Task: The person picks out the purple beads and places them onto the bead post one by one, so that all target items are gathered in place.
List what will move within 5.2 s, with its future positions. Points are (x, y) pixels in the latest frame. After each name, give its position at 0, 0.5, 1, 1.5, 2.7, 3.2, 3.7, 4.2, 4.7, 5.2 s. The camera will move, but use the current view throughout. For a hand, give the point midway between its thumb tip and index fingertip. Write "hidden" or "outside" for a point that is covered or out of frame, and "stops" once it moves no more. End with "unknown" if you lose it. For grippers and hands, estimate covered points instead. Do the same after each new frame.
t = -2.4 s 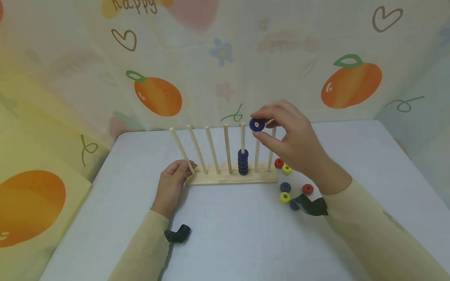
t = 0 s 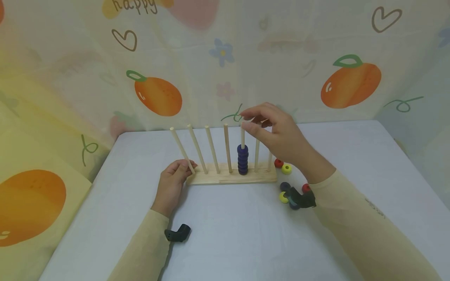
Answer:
purple bead: (285, 187) (285, 187) (285, 187) (285, 187) (285, 187) (285, 187) (287, 185) (288, 184) (290, 181) (291, 179)
right hand: (239, 122) (255, 111) (270, 119) (282, 128) (284, 171) (280, 183) (280, 186) (281, 185) (281, 181) (282, 181)

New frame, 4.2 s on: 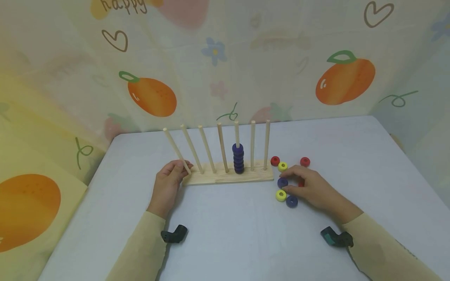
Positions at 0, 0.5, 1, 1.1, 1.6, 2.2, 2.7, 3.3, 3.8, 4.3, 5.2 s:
purple bead: (283, 183) (285, 179) (286, 177) (285, 177) (285, 175) (286, 173) (289, 168) (284, 160) (270, 144) (256, 134) (236, 125)
right hand: (277, 183) (278, 180) (278, 179) (278, 180) (277, 177) (278, 174) (281, 171) (276, 162) (263, 146) (248, 135) (230, 128)

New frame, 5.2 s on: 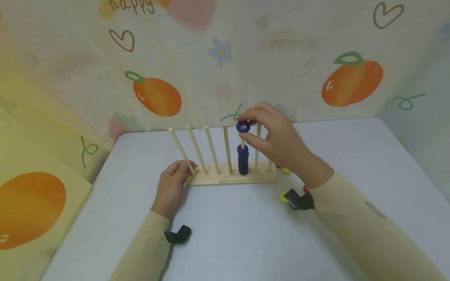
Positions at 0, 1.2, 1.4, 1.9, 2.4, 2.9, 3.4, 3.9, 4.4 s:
purple bead: (243, 126) (243, 123) (243, 123) (243, 143) stops
right hand: (236, 128) (236, 125) (236, 125) (236, 126) (244, 121) (258, 115) (278, 121) (292, 138) (299, 159)

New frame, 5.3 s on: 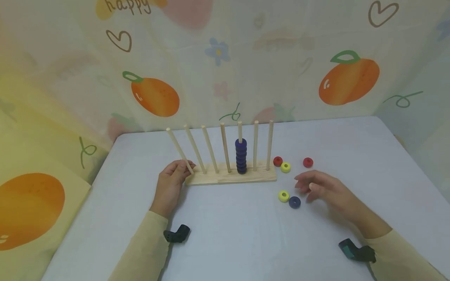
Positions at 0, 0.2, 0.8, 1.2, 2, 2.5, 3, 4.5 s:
purple bead: (295, 202) (295, 202) (295, 202) (295, 202) (295, 202) (295, 201) (295, 199) (286, 197)
right hand: (298, 182) (296, 183) (288, 194) (288, 196) (286, 203) (286, 203) (286, 200) (278, 200)

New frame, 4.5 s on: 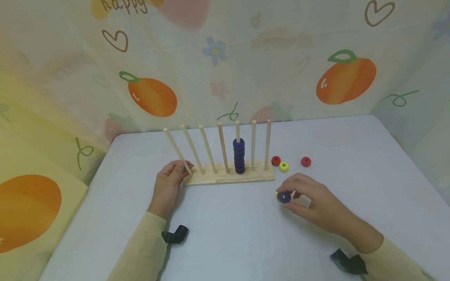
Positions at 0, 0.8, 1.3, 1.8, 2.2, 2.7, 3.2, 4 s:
purple bead: (284, 197) (276, 179) (266, 159) (252, 139) (245, 126) (240, 124) (238, 120) (238, 137)
right hand: (276, 199) (268, 182) (258, 163) (245, 141) (237, 129) (232, 126) stops

